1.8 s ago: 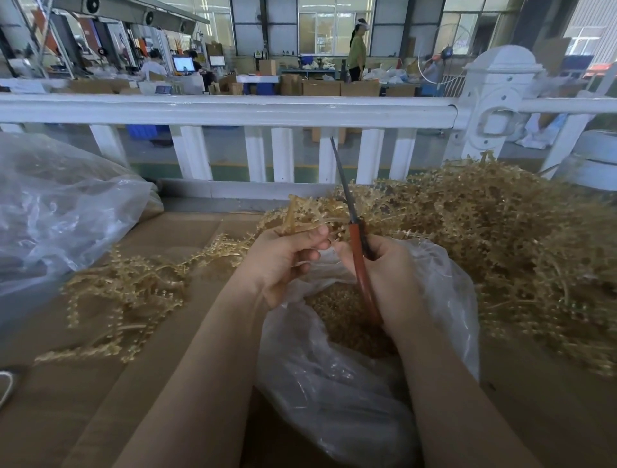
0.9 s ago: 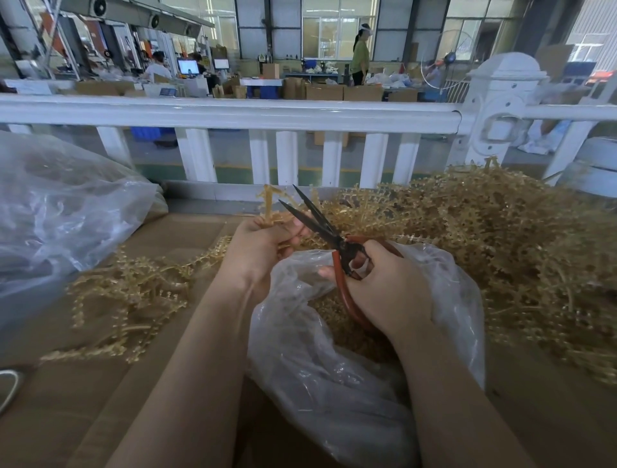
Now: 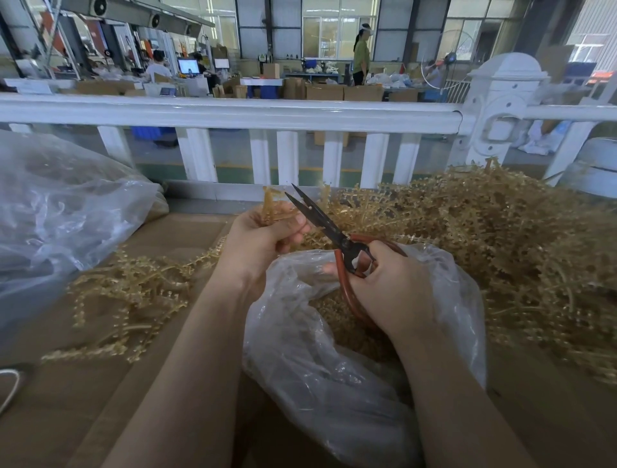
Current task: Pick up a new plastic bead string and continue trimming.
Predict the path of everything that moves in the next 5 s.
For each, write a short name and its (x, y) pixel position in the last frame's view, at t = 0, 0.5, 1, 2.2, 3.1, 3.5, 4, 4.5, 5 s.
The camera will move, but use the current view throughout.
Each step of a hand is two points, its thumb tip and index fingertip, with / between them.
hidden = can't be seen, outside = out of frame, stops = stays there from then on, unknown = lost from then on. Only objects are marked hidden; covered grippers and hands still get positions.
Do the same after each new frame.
red-handled scissors: (343, 244) (342, 246) (345, 245) (344, 245) (346, 243) (347, 242) (347, 242) (373, 230) (376, 226)
golden plastic bead sprig: (299, 217) (300, 218) (309, 223) (311, 222) (315, 219) (315, 218) (316, 218) (313, 222) (324, 223)
left hand: (304, 221)/(303, 216) (302, 219)/(301, 220) (311, 227)/(313, 227) (317, 233)/(314, 227) (311, 220)/(319, 212) (315, 220)/(323, 210) (316, 219)/(322, 212) (298, 215)/(303, 216) (314, 220)/(318, 224)
right hand: (326, 265)/(368, 279) (319, 268)/(354, 274) (325, 265)/(359, 271) (320, 269)/(357, 278) (324, 266)/(357, 274) (325, 264)/(352, 266) (325, 266)/(357, 275) (345, 238)/(350, 264) (346, 247)/(348, 249)

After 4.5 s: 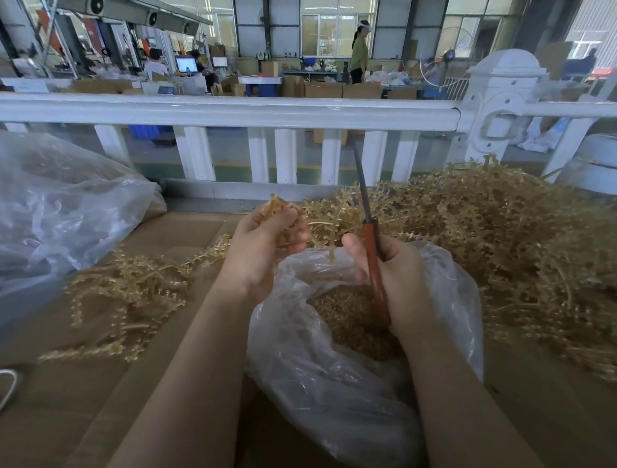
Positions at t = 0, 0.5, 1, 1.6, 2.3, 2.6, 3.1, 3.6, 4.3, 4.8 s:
red-handled scissors: (370, 228) (374, 224) (385, 219) (382, 220) (341, 241) stops
golden plastic bead sprig: (310, 220) (322, 221) (327, 235) (299, 187) (295, 196) (294, 187) (292, 195) (292, 198) (299, 199) (305, 202)
left hand: (295, 213)/(300, 214) (311, 218)/(315, 222) (318, 202)/(323, 182) (267, 183)/(281, 188) (301, 211)/(305, 189) (301, 209)/(301, 183) (304, 212)/(302, 193) (302, 214)/(302, 199) (309, 219)/(310, 206) (307, 231)/(309, 223)
right hand: (342, 235)/(348, 261) (343, 244)/(346, 247) (353, 245)/(357, 246) (357, 240)/(351, 235) (316, 261)/(338, 258) (319, 261)/(350, 258) (320, 262)/(360, 274) (321, 262)/(357, 274) (318, 262)/(356, 273) (321, 263)/(364, 270)

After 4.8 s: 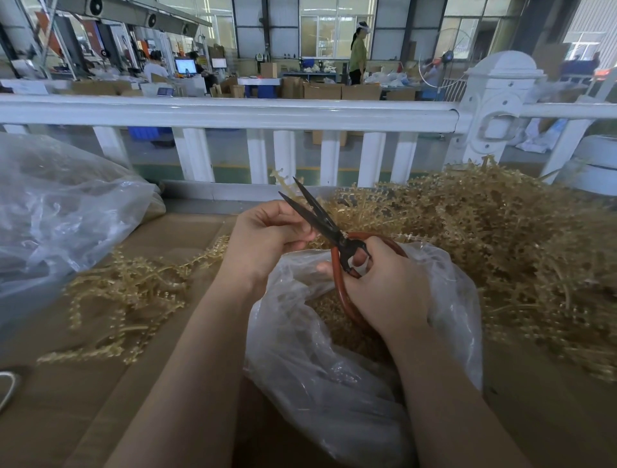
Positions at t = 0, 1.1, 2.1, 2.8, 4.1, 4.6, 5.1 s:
red-handled scissors: (341, 242) (339, 243) (354, 234) (344, 241) (356, 232) (351, 235) (343, 244)
golden plastic bead sprig: (304, 204) (301, 209) (320, 220) (309, 205) (328, 224) (325, 226) (315, 229)
left hand: (306, 233)/(307, 225) (308, 230)/(310, 221) (326, 227)/(327, 234) (303, 214)/(317, 220) (334, 235)/(341, 241) (327, 228)/(328, 229) (304, 228)/(309, 226)
right hand: (320, 264)/(363, 271) (314, 266)/(360, 281) (336, 247)/(344, 260) (320, 259)/(356, 263) (337, 243)/(343, 257) (331, 246)/(345, 261) (318, 261)/(355, 263)

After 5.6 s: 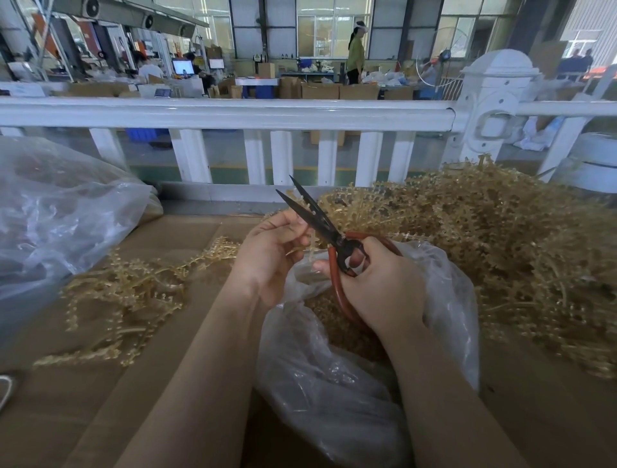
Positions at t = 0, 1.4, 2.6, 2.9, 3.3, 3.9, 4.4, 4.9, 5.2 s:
red-handled scissors: (338, 242) (339, 243) (340, 244) (342, 242) (363, 229) (367, 230) (370, 229) (374, 229) (360, 233)
golden plastic bead sprig: (311, 226) (312, 225) (311, 222) (311, 220) (317, 222) (323, 227) (320, 217) (318, 216) (312, 213)
left hand: (305, 226)/(310, 221) (301, 223)/(311, 222) (309, 226)/(316, 215) (299, 220)/(299, 214) (293, 218)/(290, 212) (322, 233)/(316, 223) (321, 229)/(321, 229) (326, 241)/(323, 229) (322, 236)/(318, 227)
right hand: (316, 261)/(358, 272) (313, 265)/(353, 274) (316, 263)/(359, 276) (317, 260)/(350, 276) (335, 241)/(338, 257) (337, 246)/(342, 246) (339, 242)/(343, 248) (341, 244)/(341, 248) (332, 247)/(340, 252)

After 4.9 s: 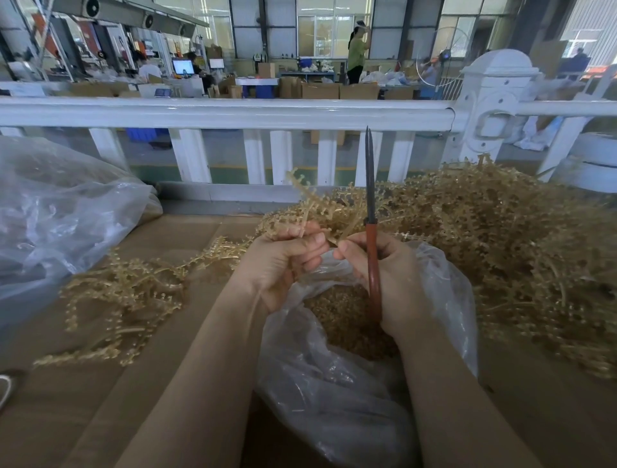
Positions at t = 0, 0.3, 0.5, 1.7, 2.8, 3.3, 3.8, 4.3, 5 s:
red-handled scissors: (371, 229) (358, 233) (353, 233) (333, 252) stops
golden plastic bead sprig: (316, 216) (310, 213) (295, 209) (275, 203) (279, 198) (294, 202) (312, 213) (312, 218) (312, 220)
left hand: (323, 241)/(321, 229) (320, 236)/(316, 227) (301, 232)/(294, 224) (297, 231)/(298, 223) (270, 222)/(278, 223) (280, 220)/(292, 224) (299, 229)/(310, 231) (301, 233)/(311, 233) (299, 238)/(308, 240)
right hand: (338, 244)/(339, 248) (330, 247)/(338, 252) (328, 247)/(346, 250) (317, 267)/(351, 284) (320, 266)/(331, 265) (319, 266)/(345, 280) (319, 264)/(342, 268) (313, 266)/(340, 261) (310, 271)/(341, 283)

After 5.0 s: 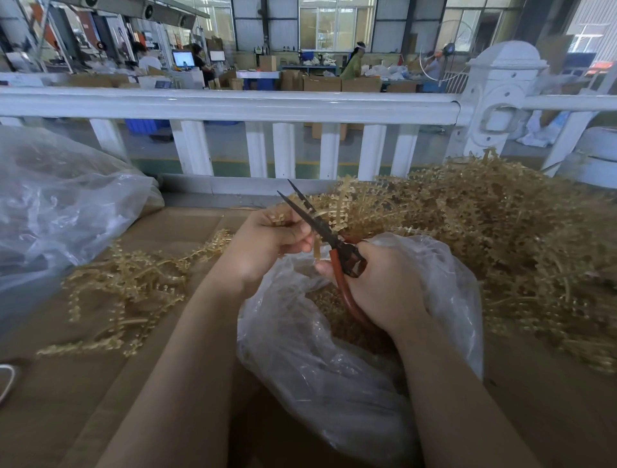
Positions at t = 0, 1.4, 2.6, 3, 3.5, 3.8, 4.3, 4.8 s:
red-handled scissors: (338, 246) (361, 231) (343, 239) stops
golden plastic bead sprig: (317, 212) (328, 223) (315, 215) stops
left hand: (304, 230)/(313, 232) (330, 243)/(335, 240) (303, 218)/(312, 213) (306, 215)/(317, 215) (297, 216)/(301, 200) (295, 206)/(303, 205) (299, 203)/(311, 207) (301, 210)/(315, 210)
right hand: (315, 263)/(345, 275) (336, 246)/(337, 252) (327, 250)/(347, 252) (329, 248)/(351, 258) (329, 249)/(359, 269) (336, 249)/(359, 271) (340, 251)/(356, 266) (336, 249)/(367, 272)

